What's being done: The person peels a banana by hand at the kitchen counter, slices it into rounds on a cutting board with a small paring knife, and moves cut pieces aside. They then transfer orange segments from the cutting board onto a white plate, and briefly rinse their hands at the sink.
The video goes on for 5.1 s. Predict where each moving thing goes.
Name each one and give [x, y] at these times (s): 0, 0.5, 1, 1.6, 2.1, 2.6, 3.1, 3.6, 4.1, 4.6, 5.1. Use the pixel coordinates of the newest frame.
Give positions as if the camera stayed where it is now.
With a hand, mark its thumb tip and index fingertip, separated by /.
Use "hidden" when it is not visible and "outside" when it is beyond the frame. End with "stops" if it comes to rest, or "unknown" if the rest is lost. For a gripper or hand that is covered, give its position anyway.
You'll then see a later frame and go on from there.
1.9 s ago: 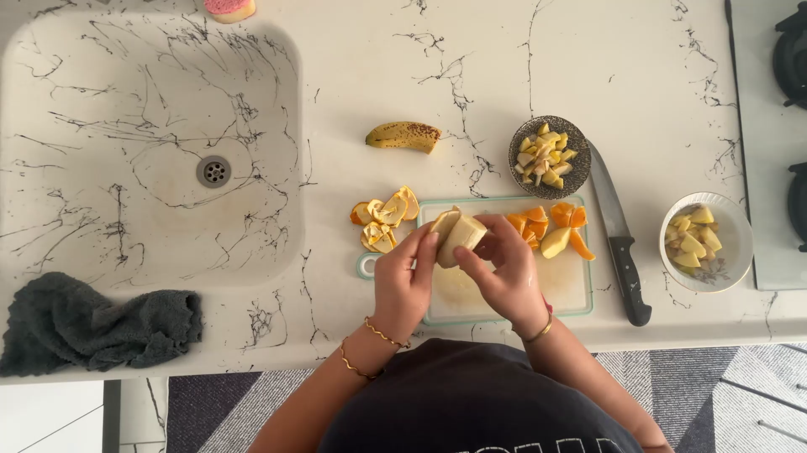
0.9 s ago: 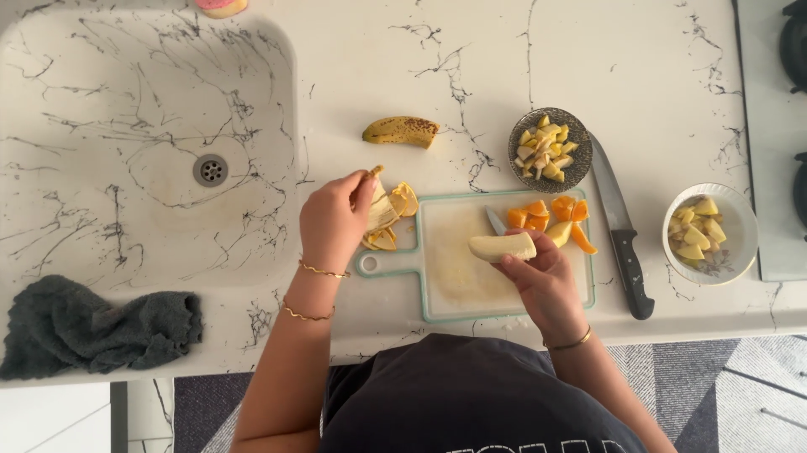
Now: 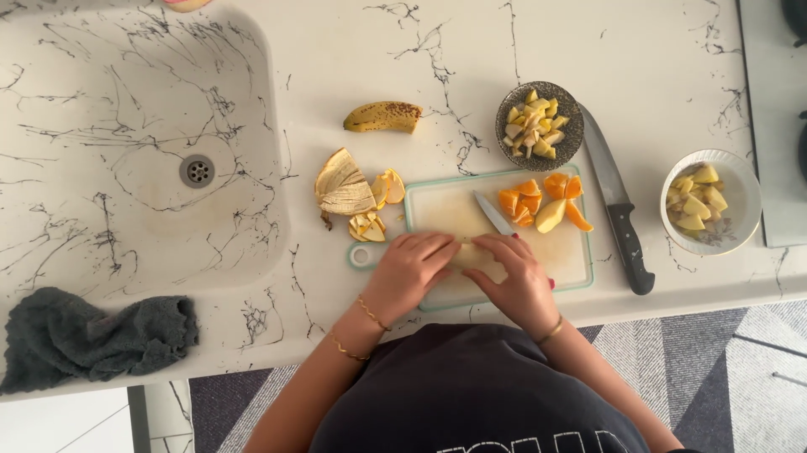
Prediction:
red-handled paring knife: [499, 221] [520, 234] [511, 257] [504, 270] [515, 269] [508, 270] [510, 274] [516, 275] [506, 278] [508, 273] [491, 275]
left hand: [450, 274]/[456, 247] [456, 271]/[452, 245] [454, 269]/[450, 246] [454, 268]/[449, 245] [491, 288]/[496, 230] [458, 269]/[453, 249] [451, 271]/[480, 242] [455, 273]/[449, 242] [454, 271]/[458, 243] [454, 270]/[448, 240] [453, 268]/[448, 245]
right hand: [466, 273]/[476, 240] [520, 263]/[523, 241] [528, 294]/[519, 266] [522, 298]/[512, 273] [525, 287]/[512, 260] [528, 306]/[516, 277] [515, 294]/[503, 267] [525, 307]/[513, 279] [511, 302]/[497, 273] [519, 308]/[508, 280] [501, 303]/[491, 274]

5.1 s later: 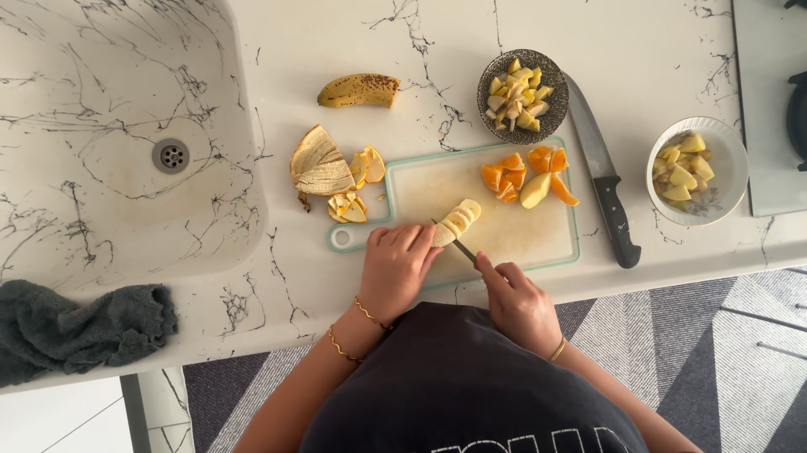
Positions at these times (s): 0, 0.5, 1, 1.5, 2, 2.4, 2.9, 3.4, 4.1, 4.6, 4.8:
peeled banana half: [451, 226] [457, 222] [453, 224] [460, 219] [458, 221] [459, 218] [455, 221] [455, 220] [458, 218] [456, 214] [425, 245]
red-handled paring knife: [467, 253] [472, 251] [465, 254] [469, 253] [463, 251] [461, 254] [465, 258] [458, 255] [468, 253] [428, 212] [390, 187]
left hand: [439, 249]/[434, 226] [444, 254]/[444, 212] [434, 252]/[430, 229] [430, 252]/[445, 215] [437, 251]/[429, 230] [431, 252]/[443, 225] [434, 251]/[425, 233] [437, 251]/[426, 231] [433, 252]/[429, 235] [433, 257]/[421, 241] [422, 255]/[411, 242]
right hand: [490, 284]/[479, 254] [500, 287]/[490, 259] [489, 284]/[476, 256] [493, 285]/[482, 257] [491, 289]/[479, 259] [482, 279]/[473, 253] [496, 296]/[485, 267] [484, 288]/[472, 258] [494, 284]/[485, 258] [457, 241]/[449, 217] [432, 215]/[409, 189]

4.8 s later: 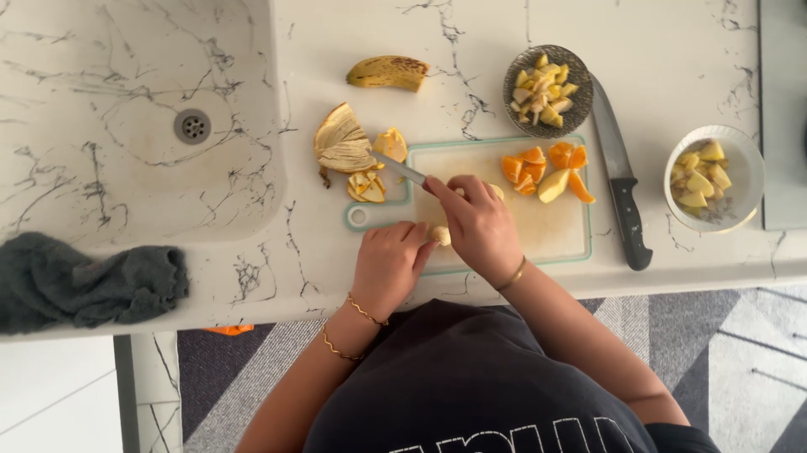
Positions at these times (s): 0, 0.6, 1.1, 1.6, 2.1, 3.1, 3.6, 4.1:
peeled banana half: [441, 234] [459, 216] [471, 208] stops
red-handled paring knife: [411, 175] [435, 181] [476, 259] [468, 248] [486, 254] [471, 256] [453, 244] [469, 255]
left hand: [435, 245]/[425, 231] [415, 245]/[408, 228] [435, 248]/[447, 229] [435, 243]/[447, 233] [449, 243]/[443, 233] [442, 238]/[433, 234] stops
right hand: [450, 206]/[430, 178] [477, 216]/[456, 187] [515, 289]/[498, 263] [506, 274]/[484, 247] [509, 290]/[507, 266] [493, 290]/[488, 265] [472, 278]/[466, 250] [495, 292]/[489, 265]

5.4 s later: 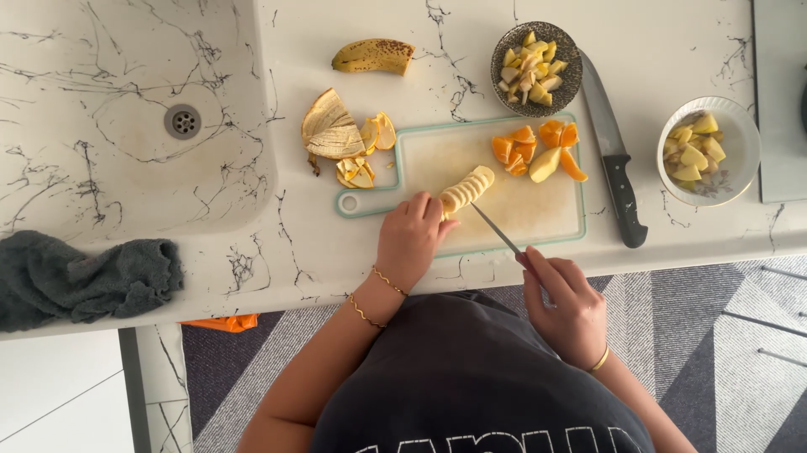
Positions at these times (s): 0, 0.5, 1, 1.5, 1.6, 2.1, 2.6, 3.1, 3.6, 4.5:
peeled banana half: [465, 190] [466, 191] [466, 191] [466, 191] [466, 191] [466, 191] [465, 184] [463, 195] [444, 190] [442, 191]
red-handled paring knife: [507, 240] [503, 234] [548, 232] [558, 241] [558, 241] [543, 237] [542, 226] [535, 222] [489, 213] [461, 210]
left hand: [457, 227]/[437, 210] [447, 219]/[433, 209] [538, 72]/[536, 68] [536, 68]/[535, 54] [535, 66]/[529, 56] [526, 69]/[550, 21] [452, 203]/[472, 178] [443, 203]/[481, 179] [452, 211]/[443, 166] [446, 210]/[436, 173]
right hand: [527, 273]/[528, 250] [523, 265]/[525, 242] [560, 263]/[571, 243] [566, 271]/[579, 250] [564, 271]/[577, 249] [552, 265]/[563, 243] [551, 259]/[560, 236] [546, 253]/[555, 231] [502, 247]/[503, 223] [476, 255]/[473, 220]

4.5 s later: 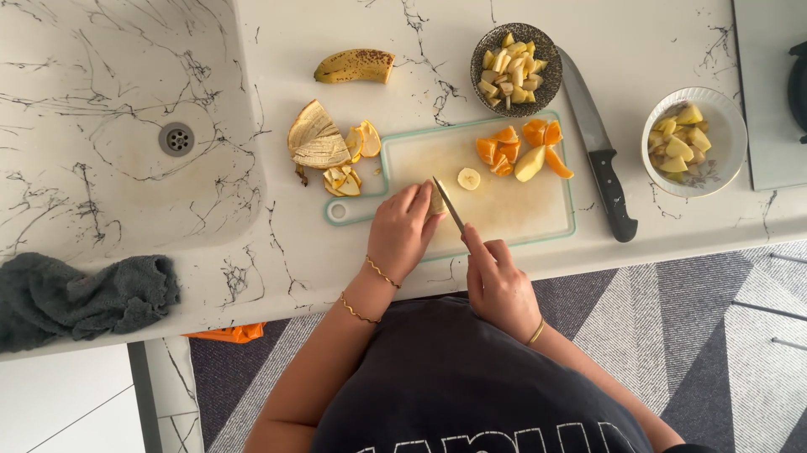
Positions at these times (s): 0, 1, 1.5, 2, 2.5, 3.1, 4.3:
peeled banana half: [436, 199] [445, 200] stops
red-handled paring knife: [455, 216] [465, 223] [477, 219] [485, 216] [461, 213] [472, 237] [470, 242]
left hand: [442, 216]/[430, 181] [446, 215]/[437, 184] [464, 218]/[454, 177] [462, 220]/[455, 181] [448, 218]/[435, 191] stops
right hand: [473, 261]/[468, 226] [481, 254]/[477, 228] [496, 248]/[490, 222] [500, 255]/[500, 223] [482, 262]/[474, 225] [491, 285]/[487, 254] [491, 289]/[485, 257]

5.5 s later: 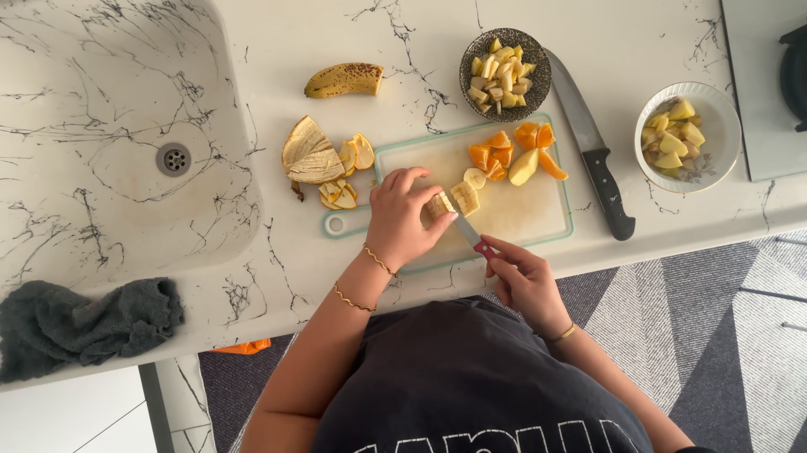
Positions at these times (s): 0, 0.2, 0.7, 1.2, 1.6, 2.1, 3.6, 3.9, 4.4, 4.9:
red-handled paring knife: [470, 234] [470, 231] [537, 117] [521, 160] [476, 239] [468, 238] [507, 193] [527, 111] [543, 124] [468, 231]
left hand: [450, 217]/[439, 194] [453, 213]/[441, 189] [447, 189]/[435, 147] [423, 211]/[418, 188] [443, 226]/[432, 193] [446, 220]/[437, 194] [433, 197]/[424, 175] [419, 223]/[414, 204] [431, 228]/[421, 198] [440, 222]/[430, 196]
right hand: [494, 262]/[482, 239] [495, 260]/[483, 237] [552, 155]/[552, 125] [543, 202]/[538, 178] [500, 273]/[495, 249] [484, 268]/[480, 242] [522, 227]/[511, 207] [544, 146]/[544, 118] [557, 161]/[557, 129] [499, 270]/[489, 244]

